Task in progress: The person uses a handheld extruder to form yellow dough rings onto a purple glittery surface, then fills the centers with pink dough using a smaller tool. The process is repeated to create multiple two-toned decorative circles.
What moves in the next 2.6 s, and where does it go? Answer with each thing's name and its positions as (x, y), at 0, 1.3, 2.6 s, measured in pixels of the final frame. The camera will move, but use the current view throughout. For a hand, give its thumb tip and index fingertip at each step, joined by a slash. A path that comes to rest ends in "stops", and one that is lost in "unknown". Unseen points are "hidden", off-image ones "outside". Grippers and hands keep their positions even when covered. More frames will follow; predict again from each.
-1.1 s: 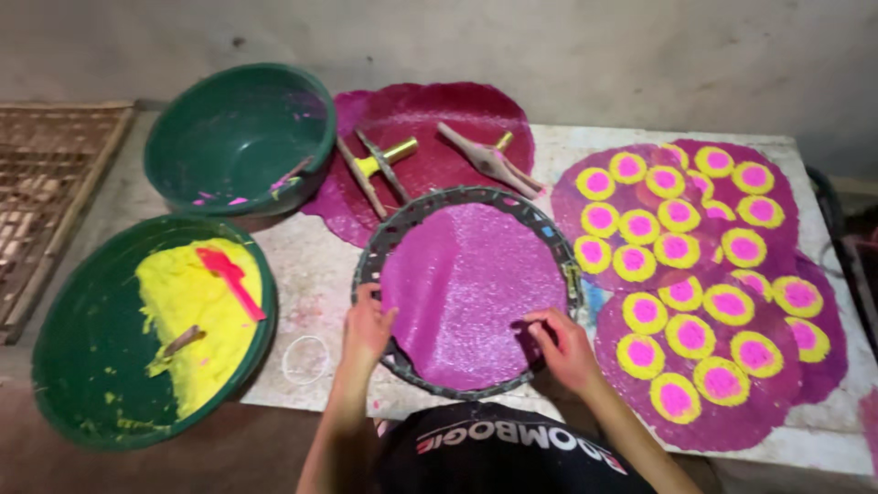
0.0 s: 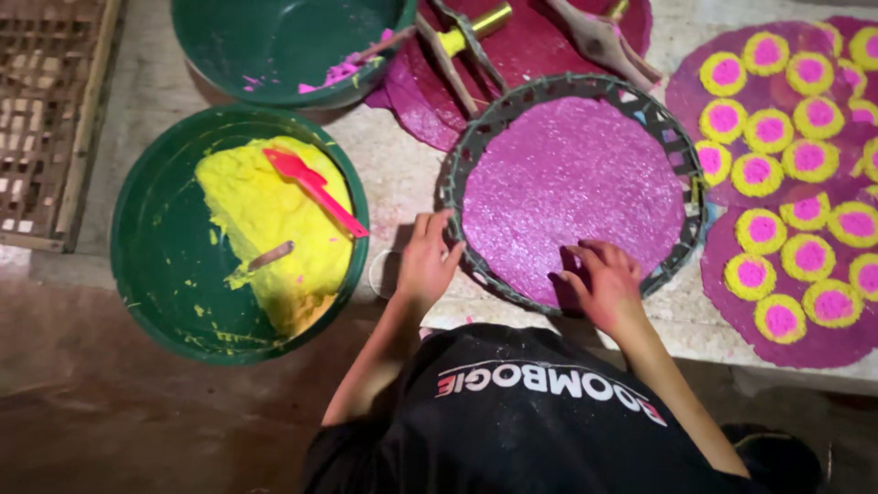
metal dough extruder with wide brass barrel: (456, 41) (619, 83) (520, 194)
white plastic ring: (390, 274) (513, 210) hidden
left hand: (460, 250)/(450, 215) (499, 243)/(503, 235) (441, 146)/(454, 154)
right hand: (564, 278)/(571, 250) (634, 124)/(619, 121) (560, 213)/(585, 232)

